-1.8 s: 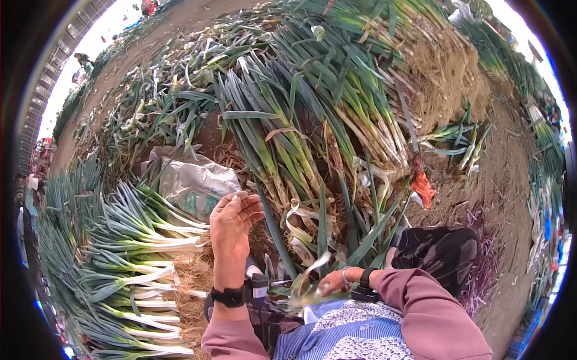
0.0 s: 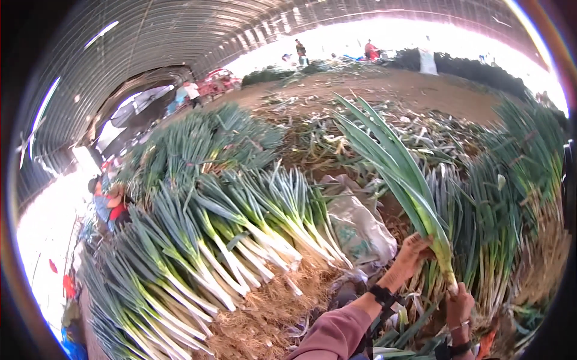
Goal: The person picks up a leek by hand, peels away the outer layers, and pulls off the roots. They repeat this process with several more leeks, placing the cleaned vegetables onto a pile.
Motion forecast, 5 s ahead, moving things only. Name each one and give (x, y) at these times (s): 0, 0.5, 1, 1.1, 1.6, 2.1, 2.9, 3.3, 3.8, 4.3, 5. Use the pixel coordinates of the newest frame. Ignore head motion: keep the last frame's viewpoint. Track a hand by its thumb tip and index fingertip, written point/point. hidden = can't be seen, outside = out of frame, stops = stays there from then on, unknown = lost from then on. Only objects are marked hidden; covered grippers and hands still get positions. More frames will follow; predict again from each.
leek with green leaves and white stalk: (431, 227) (414, 223) (422, 232) (427, 241) (424, 207) (400, 228) (402, 230) (421, 233) (432, 233) (408, 224) (399, 221)
left hand: (431, 239)/(433, 234) (418, 242)/(421, 233) (423, 255)/(425, 246) (429, 263)/(432, 254) (429, 265)/(430, 265) (419, 237)/(416, 234) (424, 244)/(420, 242) (433, 251)/(430, 248) (441, 257)/(437, 246) (407, 230)/(410, 231) (395, 217)/(408, 223)
right hand: (452, 295)/(457, 291) (454, 289)/(458, 280) (439, 307)/(444, 300) (432, 310)/(434, 302) (428, 301)/(426, 295) (431, 287)/(440, 274) (438, 266)/(438, 265) (442, 267)/(439, 271) (443, 269)/(435, 275) (418, 338)/(429, 330) (403, 298)/(415, 286)

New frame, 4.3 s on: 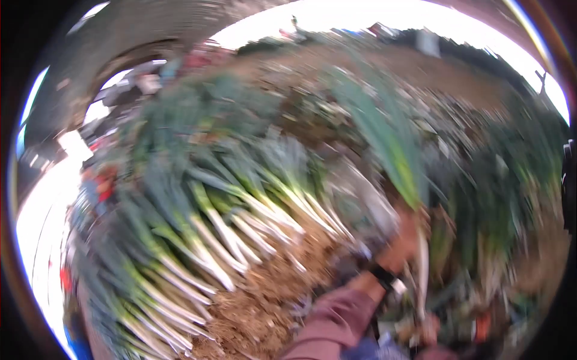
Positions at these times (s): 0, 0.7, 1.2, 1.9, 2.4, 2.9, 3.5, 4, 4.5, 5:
leek with green leaves and white stalk: (415, 200) (413, 197) (419, 193) (396, 189) (391, 186) (366, 188) (390, 186) (409, 207) (391, 195) (390, 199)
left hand: (421, 206)/(423, 208) (410, 192)/(421, 199) (419, 192)/(428, 203) (388, 174)/(400, 185) (389, 179)/(403, 192) (358, 175)/(382, 185) (393, 179)/(401, 186) (412, 196)/(411, 202) (395, 183)/(396, 191) (380, 190)/(376, 195)
right hand: (417, 317)/(427, 309) (413, 276)/(425, 265) (419, 270)/(429, 267) (413, 313)/(416, 313) (418, 267)/(419, 265) (434, 293)/(435, 291) (407, 300)/(412, 284) (428, 313)/(427, 317) (422, 299)/(448, 267) (421, 334)/(421, 333)

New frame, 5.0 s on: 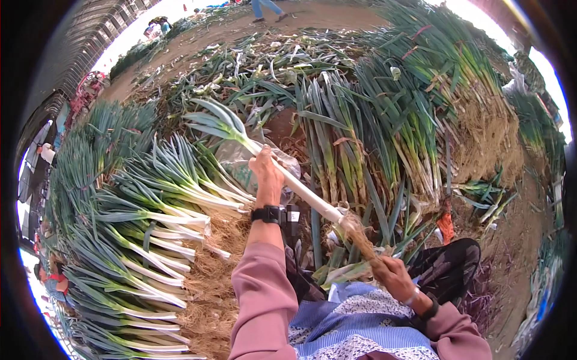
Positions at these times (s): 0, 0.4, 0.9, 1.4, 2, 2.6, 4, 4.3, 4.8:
leek with green leaves and white stalk: (260, 153) (254, 147) (209, 155) (128, 289) hidden hidden hidden hidden hidden
leek with green leaves and white stalk: hidden hidden hidden hidden hidden (385, 175) (353, 114) (313, 129) (304, 132)
left hand: (254, 148)/(254, 153) (257, 138)/(256, 146) (207, 151)/(209, 155) (124, 275)/(128, 284) (295, 149)/(299, 147) (317, 175)/(323, 179) (343, 150)/(346, 149) (332, 150)/(336, 148) (334, 166)/(337, 160)
right hand: (367, 275)/(368, 273) (361, 245)/(377, 222) (382, 243)/(382, 240) (369, 250)/(366, 245) (356, 236)/(356, 229) (375, 198)/(379, 193) (384, 184)/(391, 181) (374, 193)/(383, 181) (364, 204)/(368, 195)

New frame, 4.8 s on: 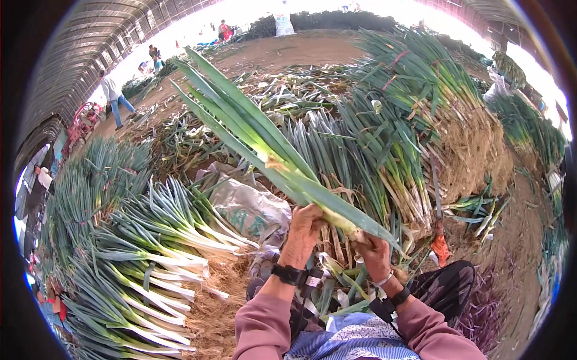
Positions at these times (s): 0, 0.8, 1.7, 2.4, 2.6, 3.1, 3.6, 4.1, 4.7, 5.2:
leek with green leaves and white stalk: (293, 180) (302, 182) (282, 191) (304, 203) (282, 197) (271, 197) (269, 197) (286, 207) (263, 197) (247, 203)
left hand: (322, 210)/(325, 205) (318, 204)/(307, 184) (279, 193)/(289, 186) (303, 198)/(304, 194) (285, 188)/(284, 187) (288, 189)/(277, 186) (278, 189)/(285, 195) (282, 198)/(298, 193) (265, 181)/(268, 189) (240, 187)/(248, 198)
right hand: (354, 243)/(357, 233) (334, 213)/(344, 192) (302, 221)/(301, 203) (311, 231)/(309, 226) (336, 264)/(340, 262) (314, 239)/(319, 231) (314, 237)/(318, 231) (332, 240)/(333, 242) (317, 251)/(323, 238) (351, 258)/(353, 257)

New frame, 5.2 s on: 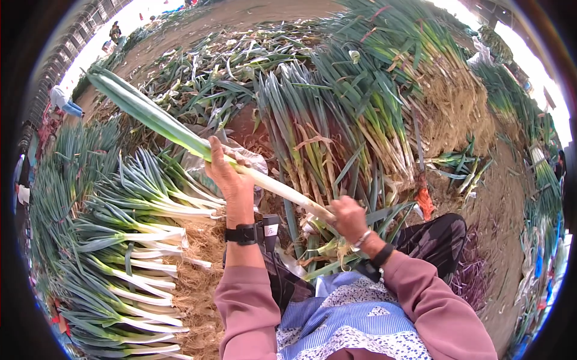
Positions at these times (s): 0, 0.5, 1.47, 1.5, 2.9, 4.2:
leek with green leaves and white stalk: (218, 157) (203, 163) (194, 175) (194, 175) (221, 162) (259, 162)
left hand: (209, 138)/(218, 151) (196, 145)/(208, 154) (152, 168)/(185, 161) (153, 166)/(187, 159) (221, 144)/(238, 157) (254, 138)/(255, 149)
right hand: (336, 211)/(339, 210) (305, 206)/(306, 196) (402, 187)/(402, 181) (393, 186)/(395, 177) (333, 172)/(336, 173) (365, 255)/(365, 246)

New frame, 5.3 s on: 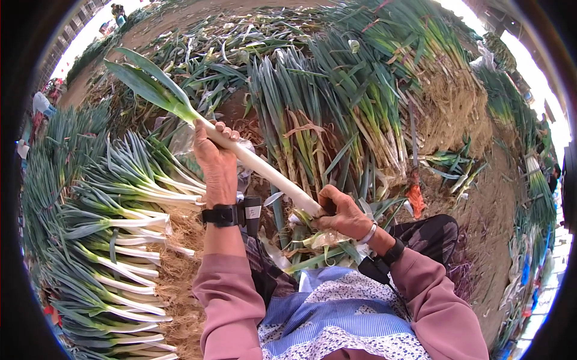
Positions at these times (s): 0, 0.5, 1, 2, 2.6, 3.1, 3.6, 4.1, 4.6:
leek with green leaves and white stalk: (209, 130) (211, 134) (211, 126) (208, 130) (214, 120) (215, 128) (189, 133) (205, 121) (205, 118)
left hand: (195, 120)/(210, 123) (197, 124)/(209, 127) (207, 118)/(207, 122) (198, 122)/(208, 117) (222, 120)/(216, 121) (224, 127)/(214, 129) (193, 127)/(192, 128) (202, 124)/(207, 125) (200, 123)/(210, 125)
right hand: (315, 225)/(320, 205) (320, 216)/(321, 204) (315, 221)/(302, 204) (331, 252)/(326, 252) (299, 193)/(302, 181) (302, 193)/(303, 187) (335, 204)/(334, 192) (314, 210)/(308, 202) (324, 202)/(323, 190)

